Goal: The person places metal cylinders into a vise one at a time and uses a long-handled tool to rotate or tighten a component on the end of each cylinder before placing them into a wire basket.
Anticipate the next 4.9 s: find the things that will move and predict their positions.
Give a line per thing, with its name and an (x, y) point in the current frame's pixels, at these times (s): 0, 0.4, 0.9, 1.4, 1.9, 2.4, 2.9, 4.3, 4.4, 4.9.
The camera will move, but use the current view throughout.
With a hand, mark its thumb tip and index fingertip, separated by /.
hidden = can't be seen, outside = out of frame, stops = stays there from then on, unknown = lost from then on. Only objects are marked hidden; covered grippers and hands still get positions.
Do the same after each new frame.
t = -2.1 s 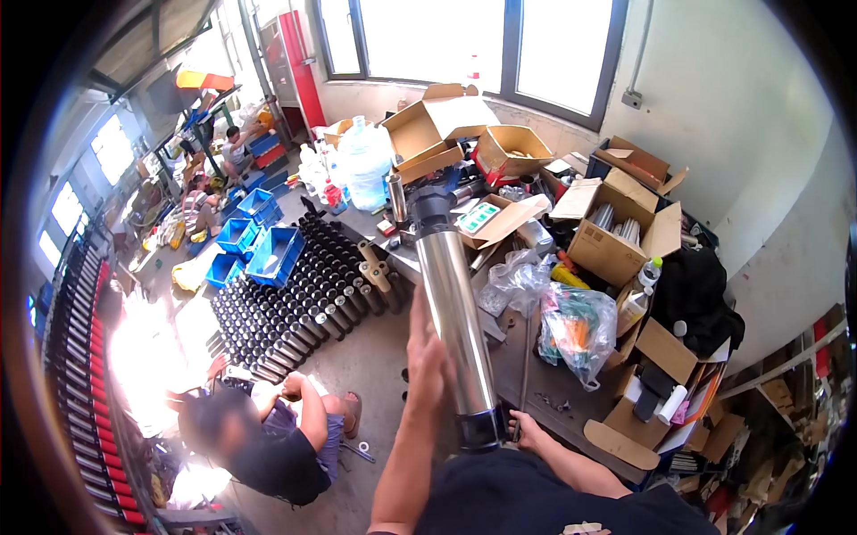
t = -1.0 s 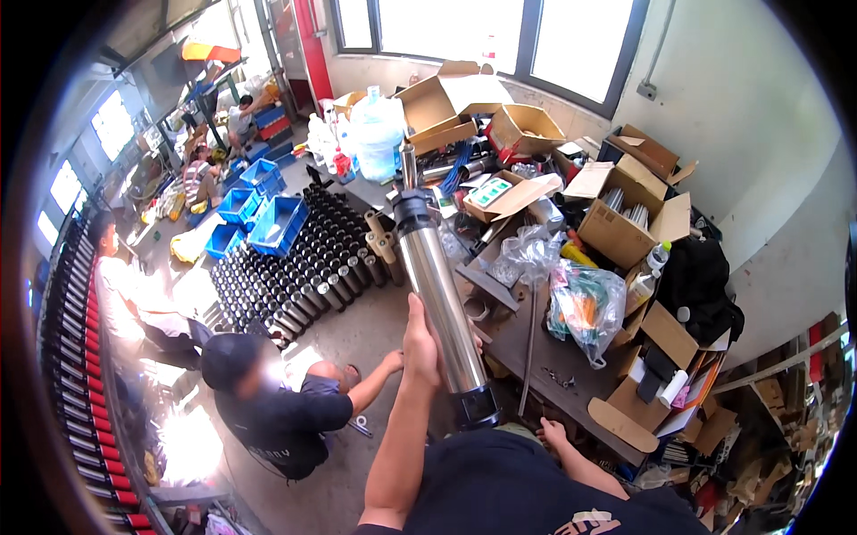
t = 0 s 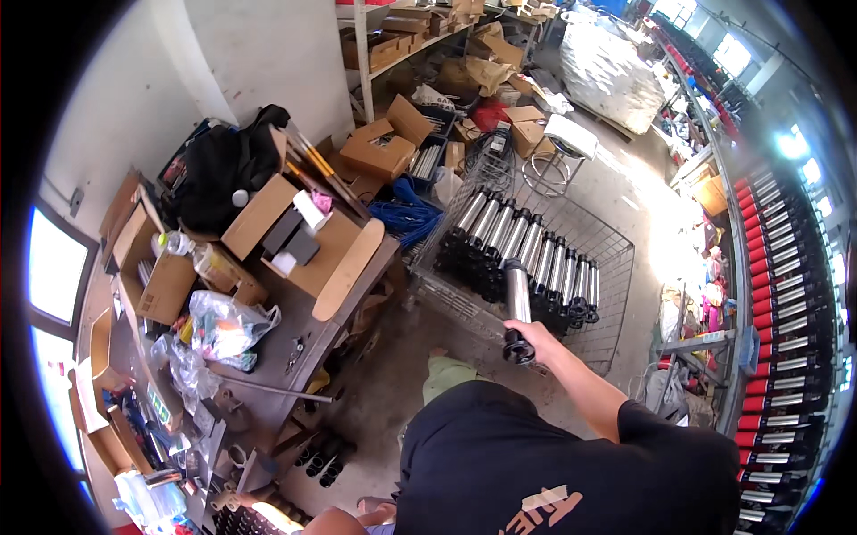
steel cylinder with black end caps: (518, 305) (554, 250) (529, 246) hidden hidden hidden hidden hidden hidden hidden
steel cylinder with black end caps: hidden hidden hidden hidden hidden (326, 470) (355, 522) (188, 467) (186, 467) (196, 473)
long dark metal rod: (270, 388) (270, 388) (270, 388) (270, 388) (270, 388) (274, 387) (277, 387) (253, 423) (247, 424) outside
right hand: (507, 324)/(509, 331) (552, 283)/(565, 284) (515, 304)/(522, 306) (445, 290)/(448, 283) (344, 375)/(343, 359) (354, 349)/(358, 343) (352, 379)/(363, 382) (355, 403)/(376, 395) (345, 397)/(364, 389) outside

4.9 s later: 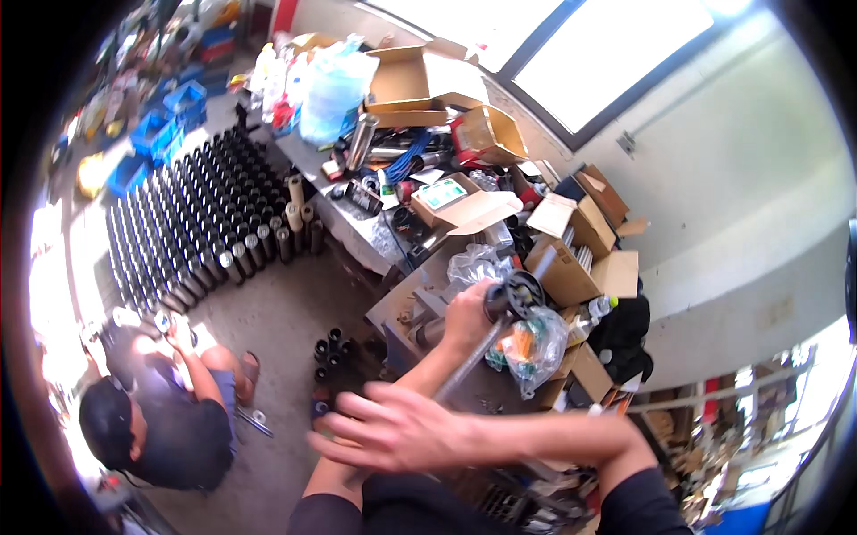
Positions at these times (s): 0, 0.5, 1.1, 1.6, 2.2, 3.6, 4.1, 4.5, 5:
steel cylinder with black end caps: (469, 316) (487, 330) (434, 282) (449, 305) (465, 302) (426, 281) (431, 280) (360, 339) (433, 393)
long dark metal rod: (462, 372) (449, 369) (438, 367) (424, 287) (496, 257) (514, 341) (498, 447) (456, 445) (468, 441)
left hand: (510, 316)/(494, 291) (518, 323)/(502, 301) (455, 322)/(467, 283) (319, 377)/(314, 373) (412, 256)/(394, 255) (410, 304)/(438, 276) (414, 303)/(416, 276) (362, 359)/(348, 337) (413, 366)/(449, 399)
right hand: (364, 442)/(329, 437) (572, 277)/(572, 278) (392, 429)/(383, 439) (514, 261)/(537, 245) (579, 283)/(585, 282) (556, 408)/(554, 407) (480, 497)/(478, 502) (431, 498)/(426, 504) (451, 496)/(448, 505)

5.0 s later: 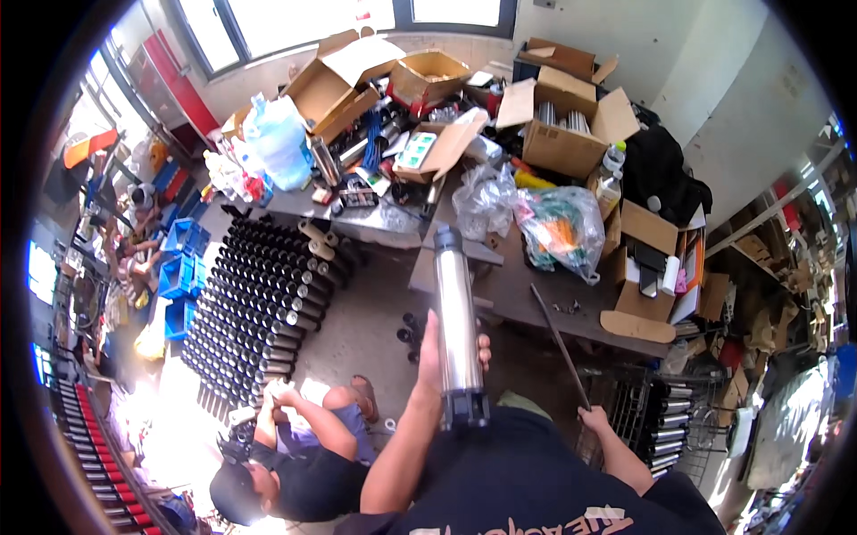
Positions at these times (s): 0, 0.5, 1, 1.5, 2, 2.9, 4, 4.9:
steel cylinder with black end caps: (458, 325) (454, 321) (455, 305) (443, 228) (443, 233) (464, 250) (452, 293) (417, 296)
long dark metal rod: (561, 348) (552, 355) (558, 311) (554, 228) (547, 204) (579, 244) (526, 308) (526, 308)
left hand: (427, 311)/(476, 323) (424, 298)/(469, 308) (433, 290)/(474, 291) (431, 213)/(451, 218) (436, 222)/(453, 227) (436, 225)/(458, 218) (422, 277)/(469, 279) (377, 299)/(431, 280)
right hand: (577, 408)/(578, 419) (558, 416)/(559, 425) (570, 398)/(576, 412) (618, 282)/(622, 283) (629, 214)/(637, 216) (612, 291)/(623, 295) (563, 401)/(561, 406) (545, 401)/(546, 406)

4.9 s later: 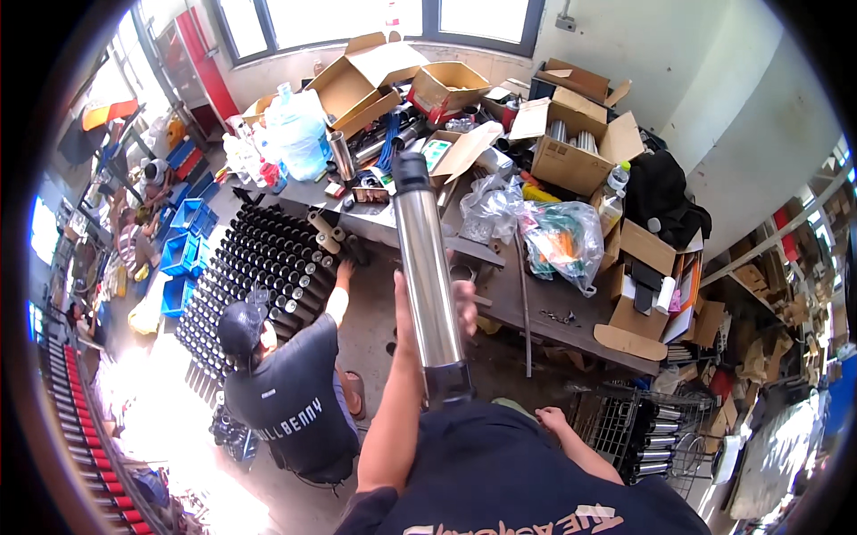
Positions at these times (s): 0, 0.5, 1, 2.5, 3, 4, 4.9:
steel cylinder with black end caps: (428, 278) (439, 287) (439, 287) (456, 241) (461, 241) (467, 227) (465, 233)
long dark metal rod: (525, 301) (525, 301) (526, 300) (561, 219) (530, 179) (545, 267) (522, 286)
left hand: (391, 277)/(442, 265) (408, 272)/(457, 275) (410, 269)/(457, 275) (445, 219)/(464, 230) (457, 215)/(474, 227) (457, 208)/(476, 220) (442, 240)/(497, 250)
right hand: (536, 410)/(536, 415) (534, 409)/(537, 412) (525, 365)/(537, 357) (613, 318)/(623, 327) (612, 244)/(612, 259) (549, 349)/(556, 367) (523, 340)/(521, 352)

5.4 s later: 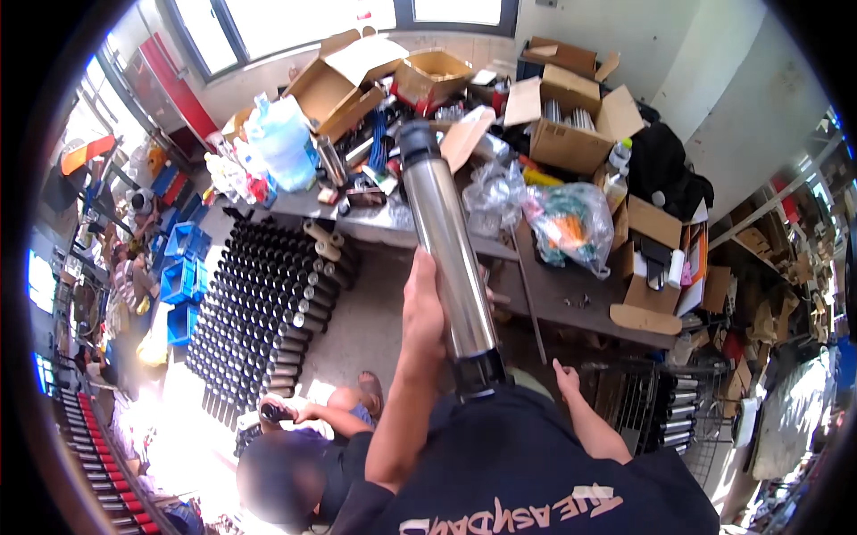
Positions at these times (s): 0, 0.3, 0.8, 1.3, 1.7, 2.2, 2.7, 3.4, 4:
steel cylinder with black end caps: (449, 257) (437, 256) (567, 321) (662, 470) (683, 464) hidden hidden hidden hidden
steel cylinder with black end caps: hidden hidden hidden hidden hidden hidden (410, 347) (393, 412) (448, 235)
long dark metal rod: (528, 294) (528, 294) (528, 294) (537, 304) (550, 299) (550, 299) (551, 298) (553, 297) (568, 316)
left hand: (418, 251)/(462, 248) (403, 258)/(458, 250) (563, 335)/(557, 305) (570, 390)/(565, 375) (467, 385)/(458, 386) (441, 376)/(430, 377) (427, 357)/(412, 347) (395, 460)/(401, 452) (448, 209)/(434, 205)
right hand: (553, 361)/(561, 369) (555, 385)/(560, 394) (539, 386)/(535, 360) (652, 464)/(642, 472) (657, 466)/(657, 473) (566, 370)/(579, 362) (559, 350)/(568, 338) (583, 360)/(583, 364) (583, 381)/(589, 392)

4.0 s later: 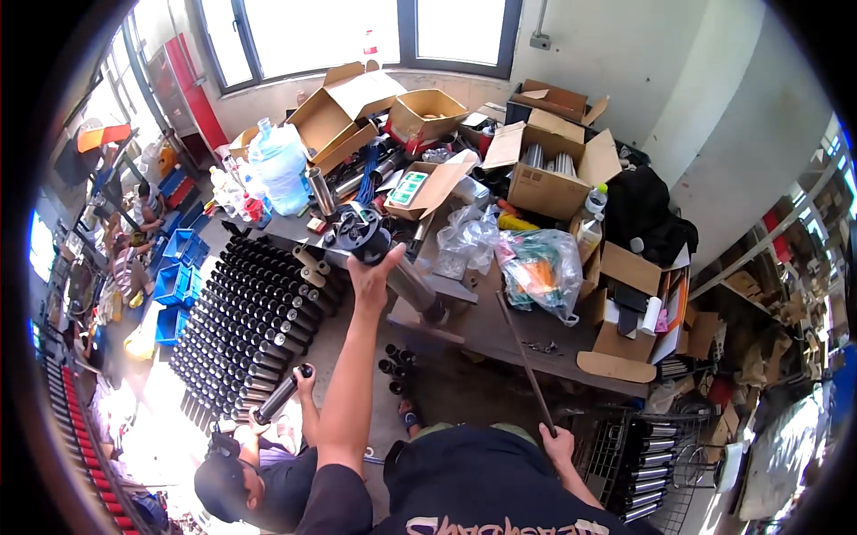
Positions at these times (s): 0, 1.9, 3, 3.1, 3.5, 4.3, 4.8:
steel cylinder with black end caps: (399, 274) (474, 267) (434, 266) (421, 272) (415, 278) (435, 272) (409, 275)
long dark metal rod: (525, 361) (502, 210) (461, 257) (437, 275) (362, 278) (438, 234) (432, 235)
left hand: (400, 249)/(390, 245) (430, 289)/(434, 314) (347, 191)/(341, 200) (356, 184)/(349, 191) (465, 184)/(477, 162) (371, 283)/(363, 289) (343, 211)/(328, 210)
right hand: (542, 426)/(549, 437) (478, 123)/(484, 125) (535, 304)/(551, 305) (508, 338)/(520, 347) (292, 356)/(291, 362) (498, 169)/(496, 164) (535, 260)/(548, 253)

